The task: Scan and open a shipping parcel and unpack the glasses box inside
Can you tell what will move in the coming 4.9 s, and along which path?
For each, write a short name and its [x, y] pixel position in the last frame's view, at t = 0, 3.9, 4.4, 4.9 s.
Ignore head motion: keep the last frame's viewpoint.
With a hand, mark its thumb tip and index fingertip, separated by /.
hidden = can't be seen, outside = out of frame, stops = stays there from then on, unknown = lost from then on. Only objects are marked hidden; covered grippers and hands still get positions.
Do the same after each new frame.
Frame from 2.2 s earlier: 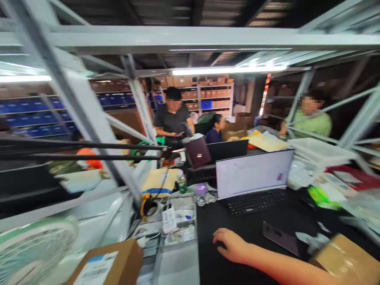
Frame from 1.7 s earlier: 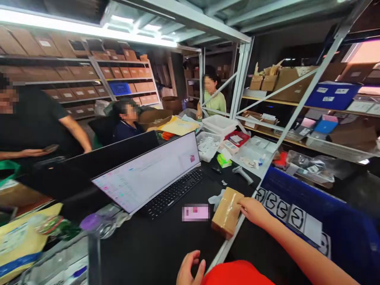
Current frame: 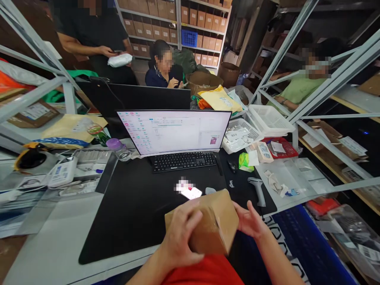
small brown cardboard parcel: [208, 222] hidden [166, 225] [166, 225]
black marker pen: hidden [186, 202] [166, 233] [189, 233]
black marker cap: hidden hidden [163, 260] [180, 260]
right hand: [246, 198]/[222, 202] [180, 205]/[183, 213] [152, 256]/[160, 254] [177, 240]/[182, 251]

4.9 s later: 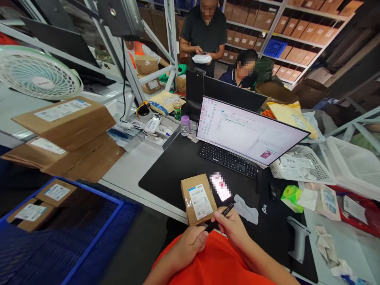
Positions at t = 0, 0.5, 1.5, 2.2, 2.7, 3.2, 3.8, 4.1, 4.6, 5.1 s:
black marker pen: [223, 214] [222, 212] [213, 195] [210, 196] [210, 196] [211, 196] stops
black marker cap: [209, 227] [199, 232] [189, 211] [188, 207] stops
left hand: [208, 229]/[204, 249] [200, 230]/[196, 246] [188, 214]/[191, 225] [186, 209]/[186, 223] stops
right hand: [214, 211]/[211, 223] [208, 213]/[207, 225] [205, 189]/[203, 196] [201, 191]/[201, 197] [201, 190]/[201, 198] [202, 191]/[202, 198] [202, 191]/[203, 198] [203, 190]/[203, 198] stops

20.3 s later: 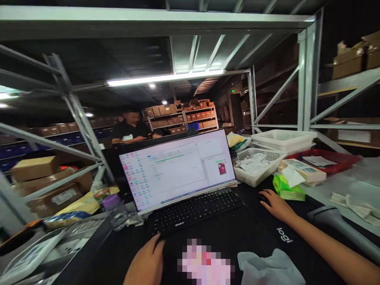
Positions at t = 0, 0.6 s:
left hand: [159, 249]/[166, 237] [170, 227]/[171, 222]

